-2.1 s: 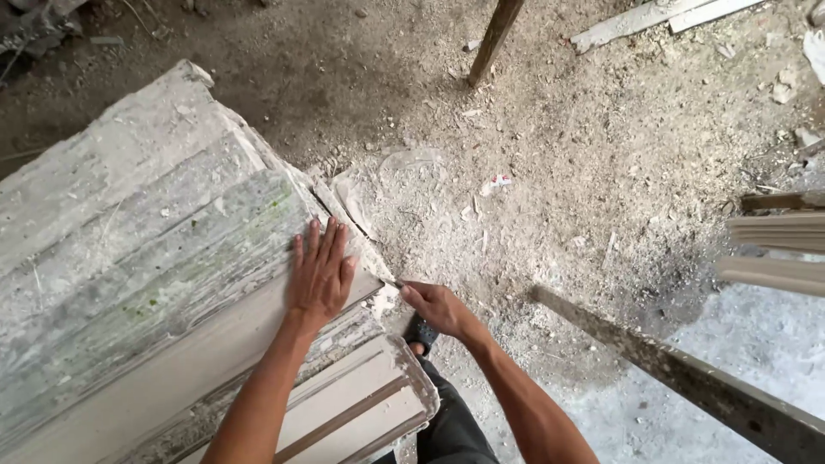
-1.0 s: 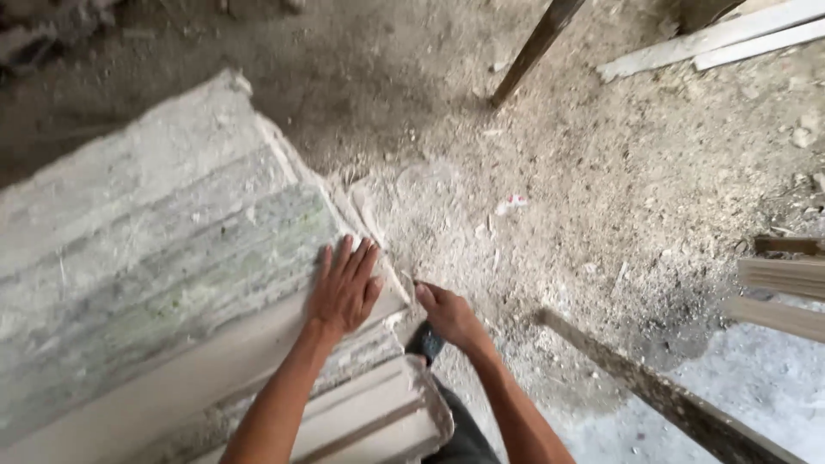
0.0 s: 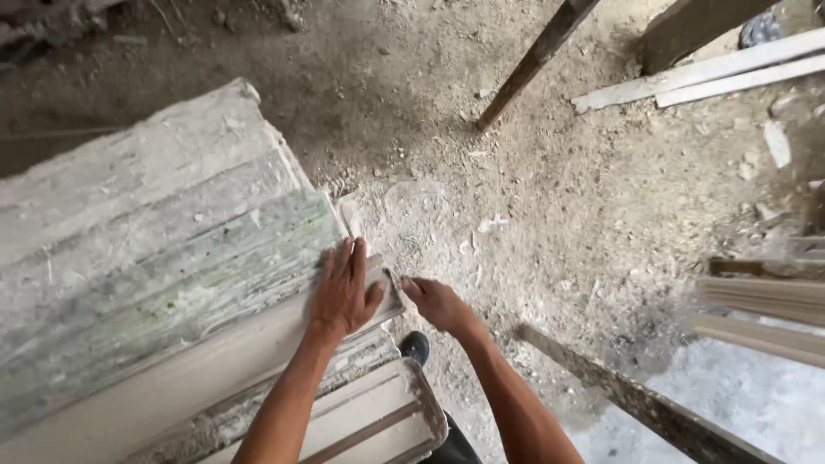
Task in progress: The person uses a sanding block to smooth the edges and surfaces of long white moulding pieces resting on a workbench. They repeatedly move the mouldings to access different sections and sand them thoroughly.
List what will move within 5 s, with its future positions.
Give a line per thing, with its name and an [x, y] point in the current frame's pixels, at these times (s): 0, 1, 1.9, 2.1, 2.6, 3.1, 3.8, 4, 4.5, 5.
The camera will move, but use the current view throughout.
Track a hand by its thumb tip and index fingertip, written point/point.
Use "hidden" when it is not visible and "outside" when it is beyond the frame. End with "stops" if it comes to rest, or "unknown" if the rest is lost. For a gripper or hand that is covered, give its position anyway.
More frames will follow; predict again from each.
metal scraper with reddish handle: [396, 280] [454, 255] [363, 252] [367, 255] [287, 313] [202, 342] [294, 305] [391, 256] [372, 265] [334, 304]
left hand: [382, 281]/[360, 239] [174, 361]/[146, 341] [186, 363]/[147, 368] [186, 388]/[164, 430] [212, 377]/[186, 415] [220, 371]/[191, 408] [215, 373]/[188, 410] [213, 376]/[185, 411] stops
right hand: [401, 275]/[401, 276] [449, 250]/[459, 245] [378, 265]/[367, 246] [372, 266]/[365, 252] [289, 318]/[277, 307] [217, 340]/[214, 326] [285, 315]/[278, 295] [392, 262]/[380, 248] [382, 273]/[376, 256] [330, 310]/[326, 295]

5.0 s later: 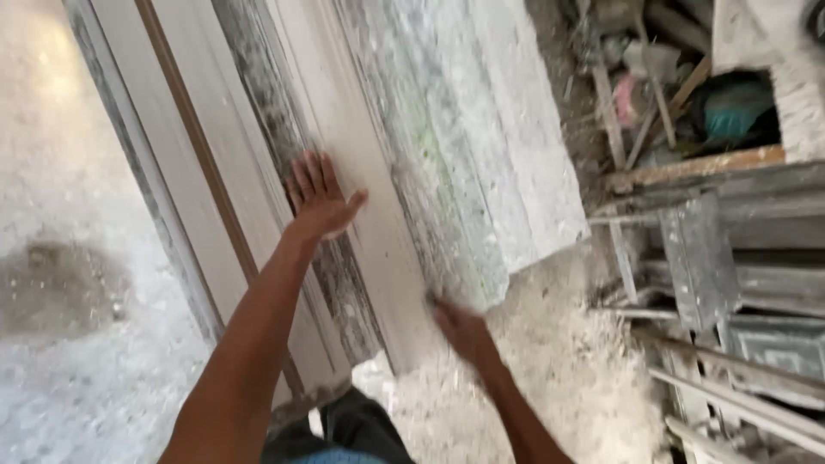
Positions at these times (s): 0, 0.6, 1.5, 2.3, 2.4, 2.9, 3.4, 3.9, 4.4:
metal scraper with reddish handle: [436, 303] [441, 298] [412, 211] [484, 382] [489, 363] [467, 338] [461, 300] [464, 295] [410, 152]
left hand: [364, 186]/[321, 147] [369, 188]/[323, 148] [376, 193]/[332, 153] [373, 189]/[326, 149] [371, 189]/[325, 150] [374, 193]/[327, 153] stops
right hand: [438, 304]/[437, 290] [441, 299]/[440, 281] [417, 216]/[419, 204] [483, 396]/[477, 379] [486, 377]/[484, 361] [462, 354]/[463, 337] [459, 319]/[465, 295] [459, 299]/[464, 275] [405, 153]/[410, 146]

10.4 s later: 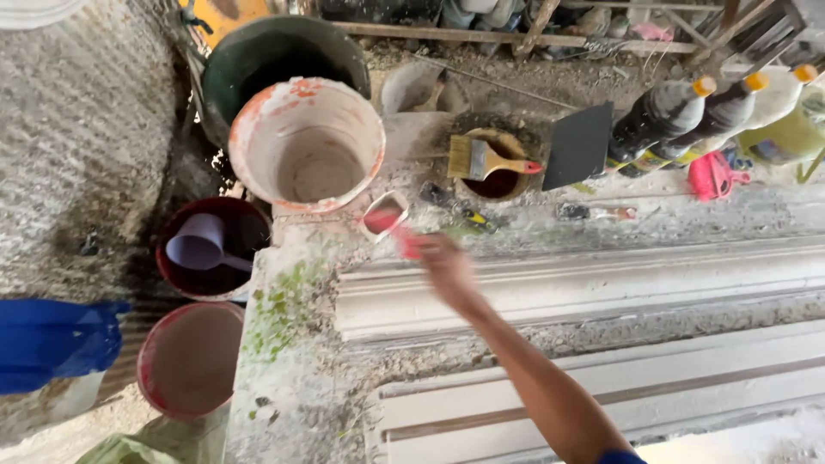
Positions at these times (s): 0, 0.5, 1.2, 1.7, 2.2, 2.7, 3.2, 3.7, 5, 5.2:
metal scraper with reddish handle: [598, 211] [598, 211] [495, 271] [345, 323] [359, 334] [315, 353] [298, 353] [314, 352] [279, 326] [277, 341]
red plastic scraper: [405, 240] [496, 179] stops
right hand: [426, 248]/[416, 243] [521, 189]/[520, 192] [484, 293]/[469, 280] [376, 340]/[369, 320] [407, 329]/[376, 321] [367, 342]/[342, 333] [337, 341]/[324, 332] [363, 341]/[343, 328] [304, 325]/[325, 318] [313, 318]/[318, 323]

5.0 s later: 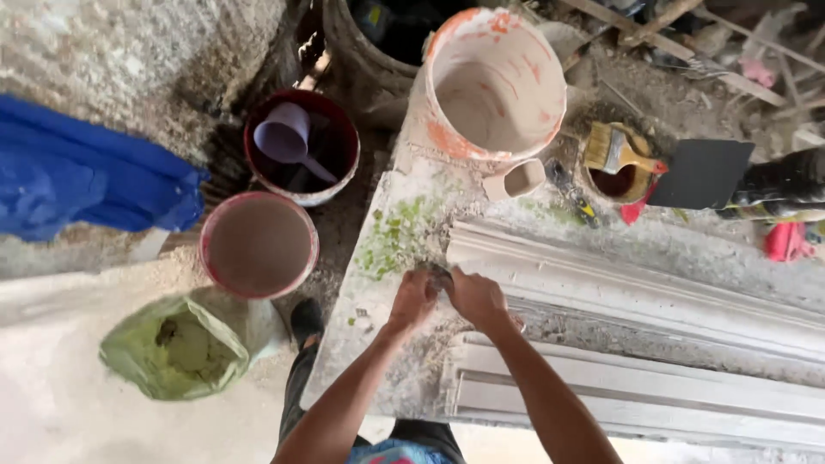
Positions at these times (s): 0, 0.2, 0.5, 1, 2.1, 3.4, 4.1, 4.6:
metal scraper with reddish handle: [458, 286] [475, 308] [426, 319] [432, 322] [435, 307] [429, 308] [427, 307] [431, 291]
left hand: [429, 289]/[432, 273] [410, 269]/[423, 246] [410, 262]/[413, 255] [420, 269]/[424, 259] [421, 268]/[429, 255] [423, 267]/[423, 257] [425, 264]/[421, 259] [419, 264]/[416, 259]
right hand: [445, 281]/[457, 278] [472, 284]/[467, 286] [426, 289]/[422, 306] [428, 287]/[429, 300] [429, 274]/[431, 279] [423, 271]/[430, 276] [429, 266]/[434, 275] [423, 276]/[429, 275]

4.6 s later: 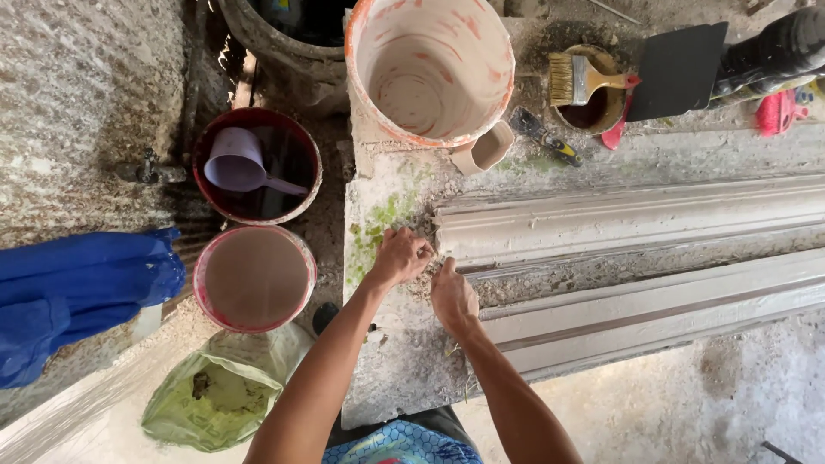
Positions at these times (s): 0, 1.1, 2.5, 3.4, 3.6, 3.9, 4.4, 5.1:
metal scraper with reddish handle: [449, 286] [448, 282] [446, 278] [443, 273] [444, 273] [445, 273] [455, 303] [454, 291]
left hand: [431, 262]/[428, 256] [431, 265]/[426, 251] [430, 252]/[427, 249] [427, 256]/[428, 248] [429, 254]/[430, 250] [431, 253]/[433, 250] [431, 262]/[431, 253] [418, 242]/[426, 242]
right hand: [438, 273]/[445, 269] [438, 269]/[440, 268] [435, 263]/[438, 260] [434, 257]/[438, 263] [436, 262]/[439, 264] [438, 265]/[446, 261] [445, 268]/[448, 270] [443, 248]/[442, 255]

